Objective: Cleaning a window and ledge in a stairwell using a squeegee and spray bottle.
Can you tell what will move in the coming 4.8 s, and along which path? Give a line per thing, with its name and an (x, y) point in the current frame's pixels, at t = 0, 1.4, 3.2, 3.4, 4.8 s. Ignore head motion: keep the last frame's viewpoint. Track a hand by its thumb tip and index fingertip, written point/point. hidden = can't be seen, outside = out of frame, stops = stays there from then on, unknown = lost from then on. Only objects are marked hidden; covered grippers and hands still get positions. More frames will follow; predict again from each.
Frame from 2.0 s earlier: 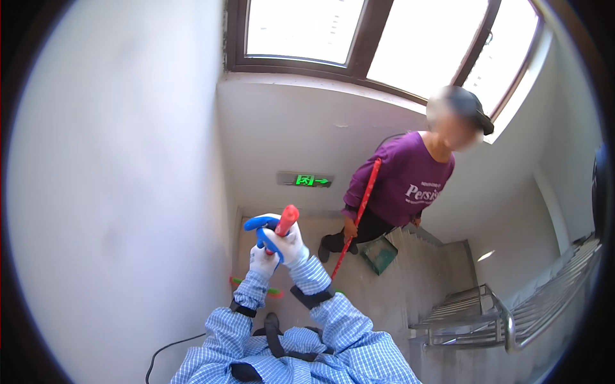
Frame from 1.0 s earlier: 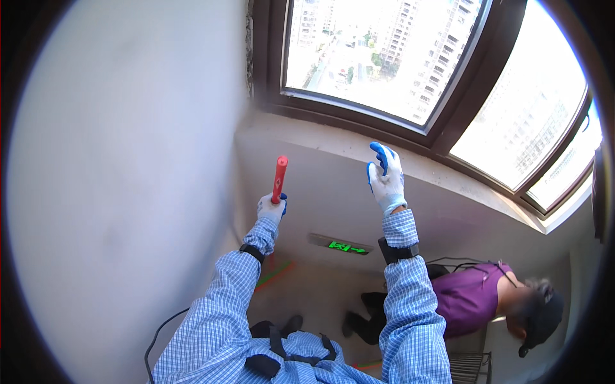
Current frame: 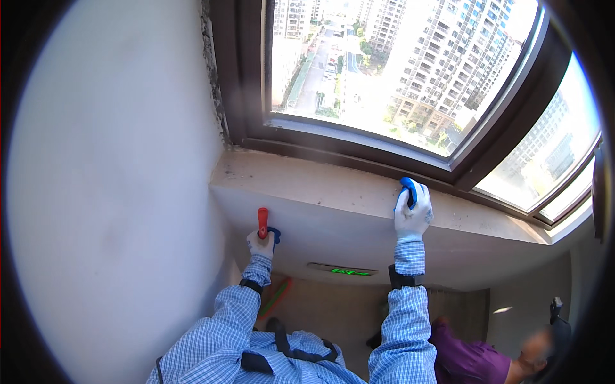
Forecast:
right hand: (408, 189)/(406, 180) (414, 177)/(412, 177) (413, 183)/(426, 157) (409, 182)/(424, 155) (418, 184)/(418, 177)

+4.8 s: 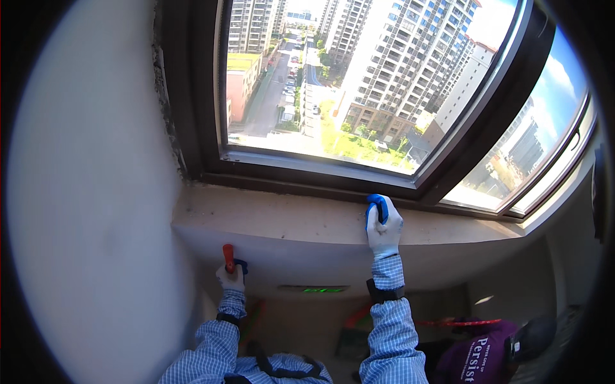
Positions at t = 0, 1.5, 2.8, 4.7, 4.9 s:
red-handled broom with green and red bristles: (230, 269) (243, 279) (242, 270) (243, 272) (242, 267)
left hand: (237, 264)/(240, 263) (234, 247)/(238, 248) (243, 245)/(246, 245) stops
right hand: (375, 205)/(375, 197) (360, 183)/(362, 181) (371, 188)/(369, 185) (372, 185)/(369, 183) (374, 181)/(371, 179)

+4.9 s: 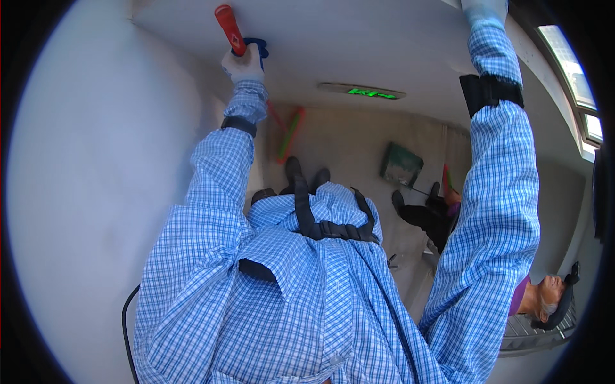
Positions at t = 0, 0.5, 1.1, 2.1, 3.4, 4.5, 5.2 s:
red-handled broom with green and red bristles: (255, 79) (252, 68) stops
left hand: (252, 45)/(257, 44) (262, 60)/(266, 59) stops

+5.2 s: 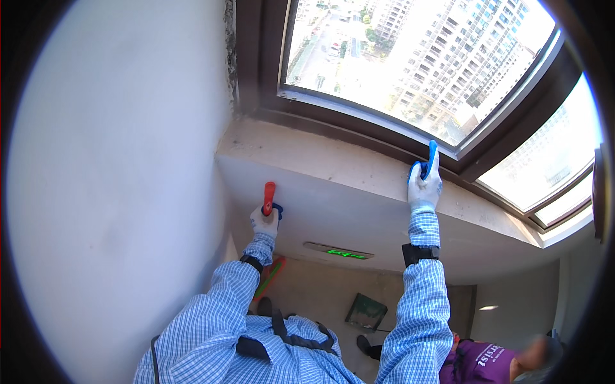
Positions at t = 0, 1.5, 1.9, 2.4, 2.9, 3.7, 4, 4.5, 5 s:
right hand: (422, 165)/(437, 142) (425, 166)/(446, 148) (428, 163)/(447, 149) (426, 163)/(441, 146) (428, 164)/(447, 144) (424, 163)/(446, 143) (423, 165)/(446, 145) (422, 167)/(444, 146) (426, 166)/(449, 146)

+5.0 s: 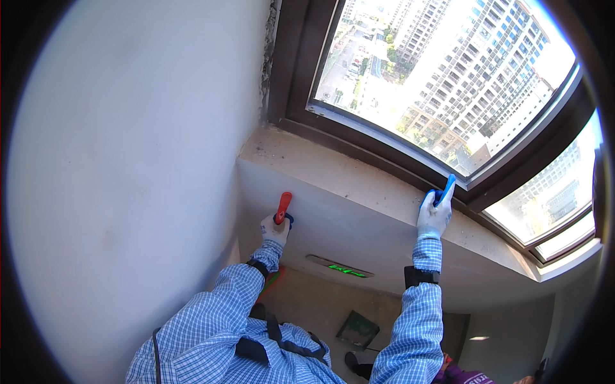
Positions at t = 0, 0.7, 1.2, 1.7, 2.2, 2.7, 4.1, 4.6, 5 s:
right hand: (437, 192)/(461, 175) (436, 192)/(445, 182) (435, 191)/(441, 185) stops

